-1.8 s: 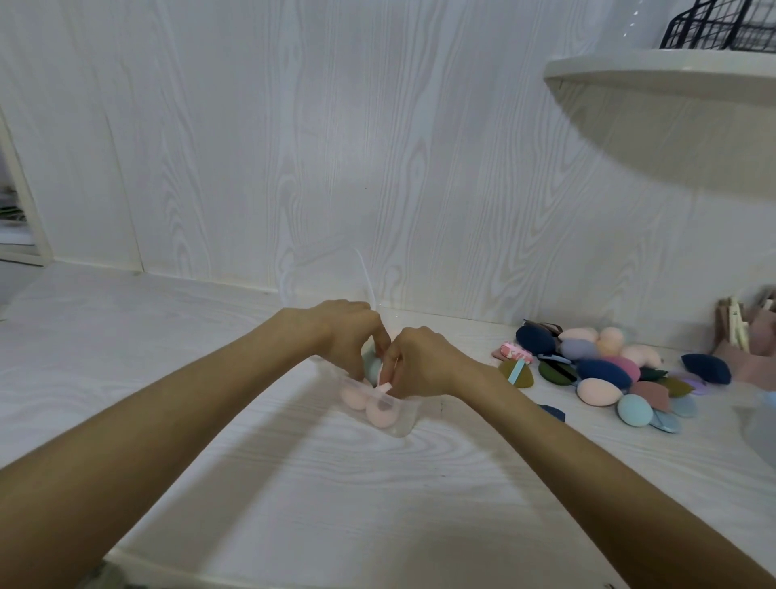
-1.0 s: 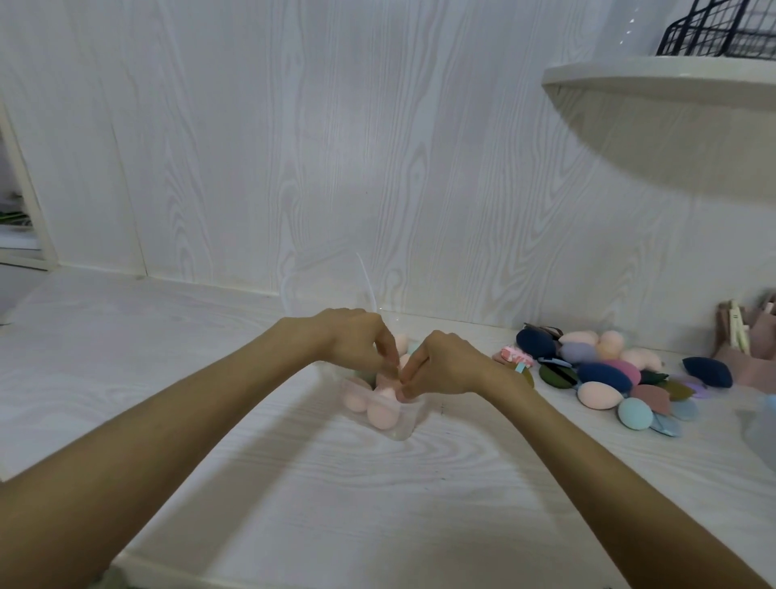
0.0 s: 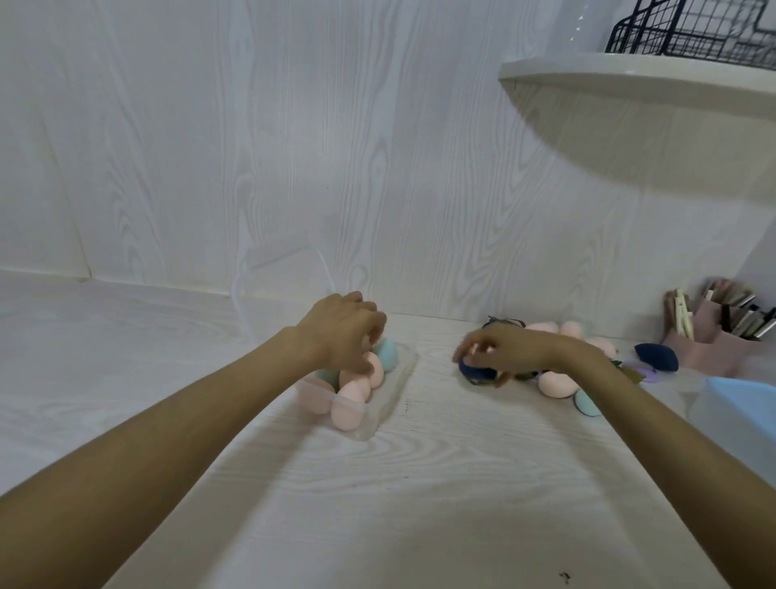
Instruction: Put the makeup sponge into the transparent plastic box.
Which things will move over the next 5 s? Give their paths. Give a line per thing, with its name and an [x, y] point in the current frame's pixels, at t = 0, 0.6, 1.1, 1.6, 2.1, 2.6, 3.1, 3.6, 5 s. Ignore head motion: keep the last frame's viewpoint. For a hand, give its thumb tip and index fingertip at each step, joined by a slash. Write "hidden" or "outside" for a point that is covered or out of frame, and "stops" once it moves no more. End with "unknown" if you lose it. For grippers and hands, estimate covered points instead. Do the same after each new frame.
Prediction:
light pink makeup sponge: [557, 385] [557, 385] [553, 386] [393, 312] [384, 352] [378, 354] [382, 359] [388, 349] [388, 349]
mint green makeup sponge: [587, 402] [587, 402] [587, 402] [587, 402] [587, 402] [587, 402] [587, 402] [593, 399] [376, 380]
small navy makeup sponge: [477, 369] [508, 405] stops
left hand: [375, 361]/[375, 339] [372, 362]/[391, 354] [369, 361]/[391, 346] [368, 359]/[384, 343] [366, 361]/[373, 348] [365, 364]/[372, 349] [364, 358]/[373, 342] [370, 361]/[376, 355] [357, 386]/[344, 373]
right hand: [461, 359]/[453, 363] [483, 373]/[491, 378] [539, 378]/[564, 374] [385, 318]/[394, 299] [386, 355]/[392, 329] [377, 362]/[385, 333] [384, 352]/[399, 332] [584, 388]/[605, 390] [375, 375]/[383, 347]

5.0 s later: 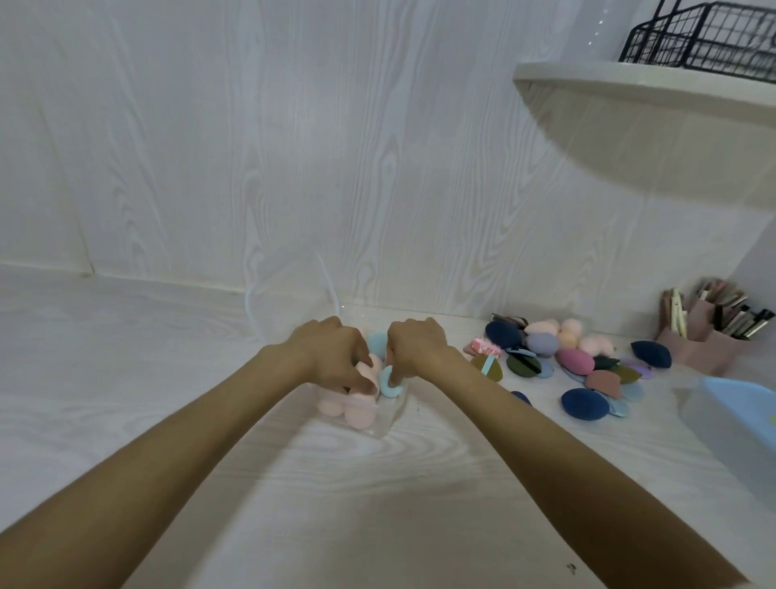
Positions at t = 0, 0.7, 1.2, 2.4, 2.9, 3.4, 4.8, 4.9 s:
clear plastic box with hinged lid: [364, 391] [364, 391] [364, 391] [364, 391] [364, 391] [378, 381] [394, 392] [393, 385]
mint green makeup sponge: [389, 381] [404, 395] stops
royal blue makeup sponge: [584, 404] [584, 404] [547, 360] [382, 388] [381, 397] stops
small navy makeup sponge: [521, 398] [521, 398] [521, 398] [521, 398] [521, 398] [509, 396] [359, 386] [358, 388]
left hand: [373, 389]/[357, 374] [381, 380]/[379, 356] [376, 389]/[372, 380] [369, 388]/[371, 356] [373, 379]/[375, 364] [384, 403]/[375, 402] [354, 352]/[356, 360] [347, 346]/[355, 343]
right hand: [387, 375]/[393, 347] [552, 372]/[541, 374] [527, 349]/[527, 349] [382, 388]/[387, 365] [485, 346]/[485, 349] [507, 399]/[513, 392] [354, 384]/[355, 378] [347, 385]/[350, 381]

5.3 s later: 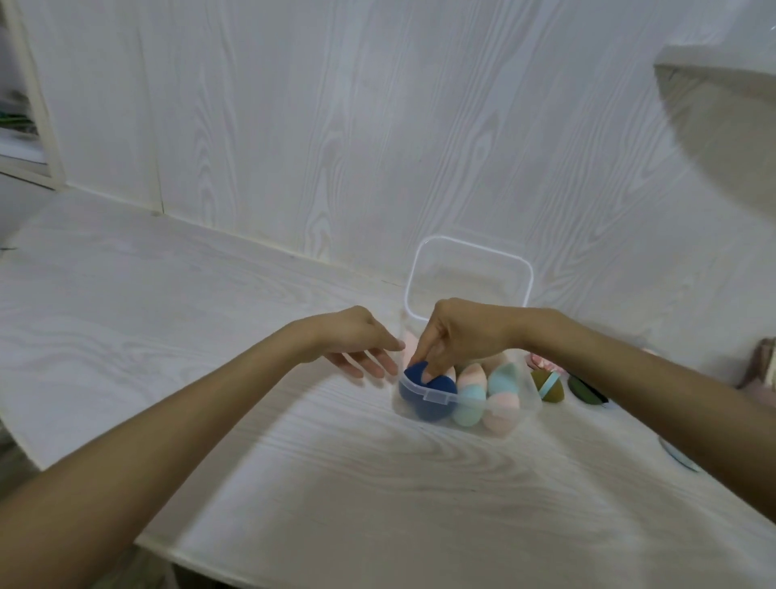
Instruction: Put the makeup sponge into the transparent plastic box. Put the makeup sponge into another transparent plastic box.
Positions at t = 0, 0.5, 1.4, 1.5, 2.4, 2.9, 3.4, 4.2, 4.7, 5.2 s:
clear plastic box with hinged lid: [463, 391] [463, 391] [463, 391] [463, 391] [487, 388] [479, 388] [473, 376] [490, 310] [503, 313] [492, 317]
small navy makeup sponge: [413, 380] [411, 385] [449, 315] stops
left hand: [405, 342]/[401, 350] [403, 344]/[399, 354] [401, 300]/[388, 312] [413, 276]/[397, 271] [453, 390]/[456, 361] [437, 405]/[450, 376] [435, 386]/[440, 366] [464, 310]/[479, 302] [477, 312]/[479, 298] [738, 445]/[726, 445]
right hand: [417, 377]/[401, 370] [411, 380]/[396, 372] [534, 246]/[522, 239] [559, 256]/[556, 254] [545, 419]/[521, 379] [518, 432]/[520, 386] [503, 415]/[508, 379] [516, 328]/[515, 305] [518, 338]/[523, 301] outside

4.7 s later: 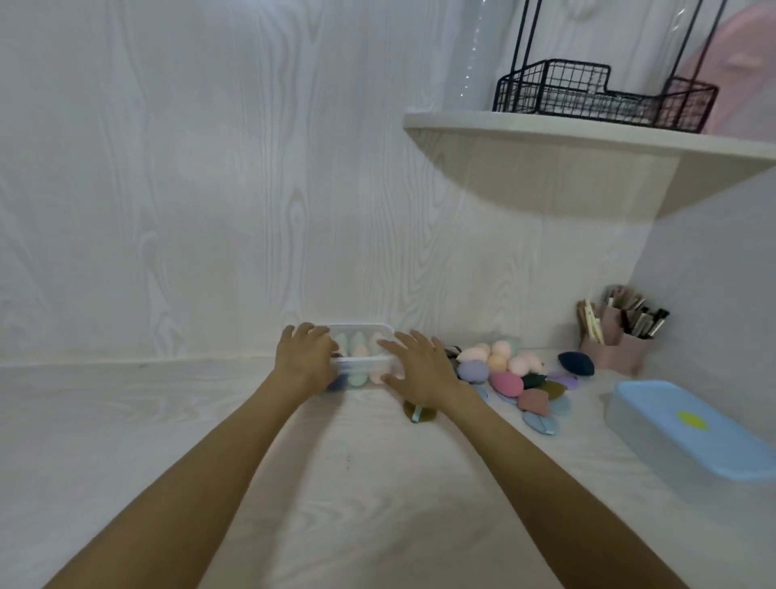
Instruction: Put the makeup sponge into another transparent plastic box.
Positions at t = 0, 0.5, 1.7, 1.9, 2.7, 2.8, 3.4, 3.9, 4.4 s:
clear plastic box with hinged lid: [359, 356] [349, 369] stops
light blue plastic lid: [694, 424] [701, 424] [367, 460] [331, 450] [301, 435] [306, 391] [351, 338] [348, 345] [354, 343]
translucent plastic tub: [669, 455] [664, 442] [364, 510] [341, 499] [343, 478] [347, 465] [347, 456] [339, 454] [364, 439]
left hand: [339, 362]/[340, 347] [559, 406]/[557, 408] [322, 471]/[312, 432] [310, 525]/[301, 420] [322, 531]/[306, 418] [319, 530]/[297, 418] [314, 519]/[285, 413] [303, 521]/[284, 405] [308, 390]/[324, 395]
right hand: [382, 374]/[380, 338] [641, 423]/[668, 395] [381, 501]/[363, 452] [346, 475]/[346, 444] [299, 448]/[297, 418] [311, 390]/[322, 372] [390, 336]/[402, 353] [397, 345]/[401, 354] [490, 376]/[481, 362]

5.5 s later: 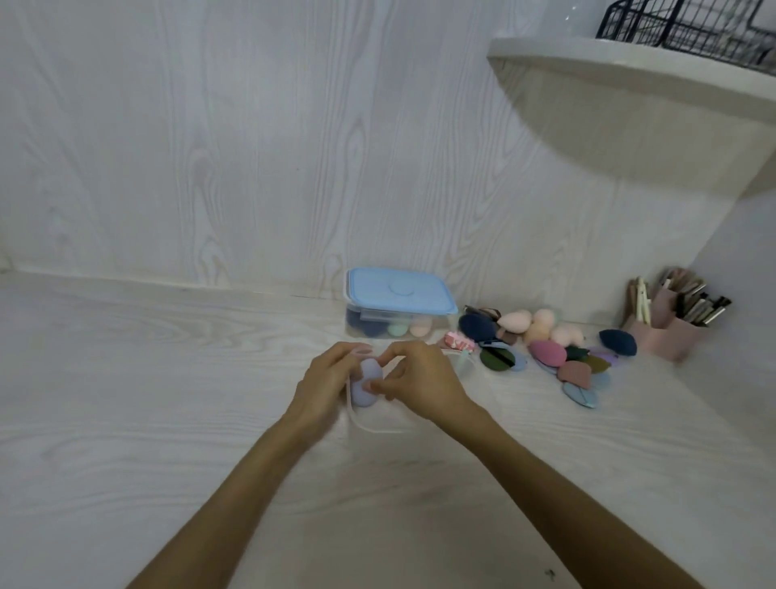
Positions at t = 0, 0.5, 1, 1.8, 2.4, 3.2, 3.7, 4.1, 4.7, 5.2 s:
lavender makeup sponge: [366, 381] [367, 380] [363, 383] [357, 392] [360, 399] [372, 409] stops
dark navy makeup sponge: [478, 327] [478, 327] [475, 327] [386, 391] stops
hot pink makeup sponge: [547, 352] [547, 352] [547, 352] [547, 352] [547, 352] [547, 352] [547, 352] [546, 332] [421, 387] [414, 384]
left hand: [367, 367]/[375, 352] [374, 393]/[373, 346] [358, 396]/[374, 374] [358, 398]/[374, 374] [368, 390]/[375, 378] [390, 394]/[394, 370] [388, 389]/[390, 367] [386, 386]/[391, 367] [386, 387]/[389, 366] [390, 391]/[401, 360]
right hand: [361, 383]/[373, 368] [392, 369]/[380, 371] [485, 339]/[484, 318] [389, 409]/[374, 377] [388, 380]/[391, 392] [391, 386]/[389, 389] [541, 311]/[530, 306] [540, 338]/[547, 321] [428, 386]/[430, 370] [407, 383]/[416, 369]

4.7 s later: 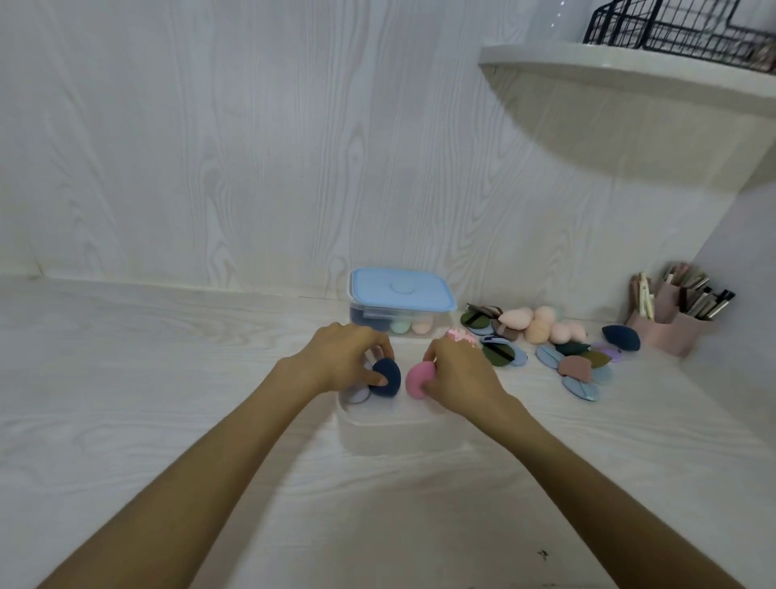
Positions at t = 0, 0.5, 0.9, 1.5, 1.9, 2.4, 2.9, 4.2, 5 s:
translucent plastic tub: [404, 407] [404, 407] [404, 407] [404, 407] [404, 407] [404, 407] [404, 407] [422, 401] [424, 402]
dark navy makeup sponge: [384, 376] [386, 378] [386, 377] [387, 375] [387, 376] [390, 385] [393, 389] [399, 382] [402, 387]
pale pink teardrop makeup sponge: [517, 318] [517, 318] [517, 318] [517, 318] [509, 311] [450, 371] [437, 374] [434, 361] [428, 357]
peach makeup sponge: [538, 330] [538, 330] [538, 330] [538, 330] [538, 330] [538, 330] [538, 330] [538, 330] [482, 312]
left hand: [386, 380]/[389, 360] [390, 383]/[400, 354] [385, 381]/[416, 359] [389, 380]/[418, 358] [389, 382]/[419, 362] [398, 387]/[420, 362] [405, 396]/[426, 368] [404, 385]/[439, 364] [406, 392]/[426, 370]
right hand: [426, 379]/[429, 364] [406, 376]/[416, 363] [423, 371]/[426, 364] [543, 320]/[535, 301] [518, 318]/[519, 303] [441, 381]/[441, 355] [432, 373]/[437, 347] [564, 326]/[552, 317] [492, 313]/[488, 301]

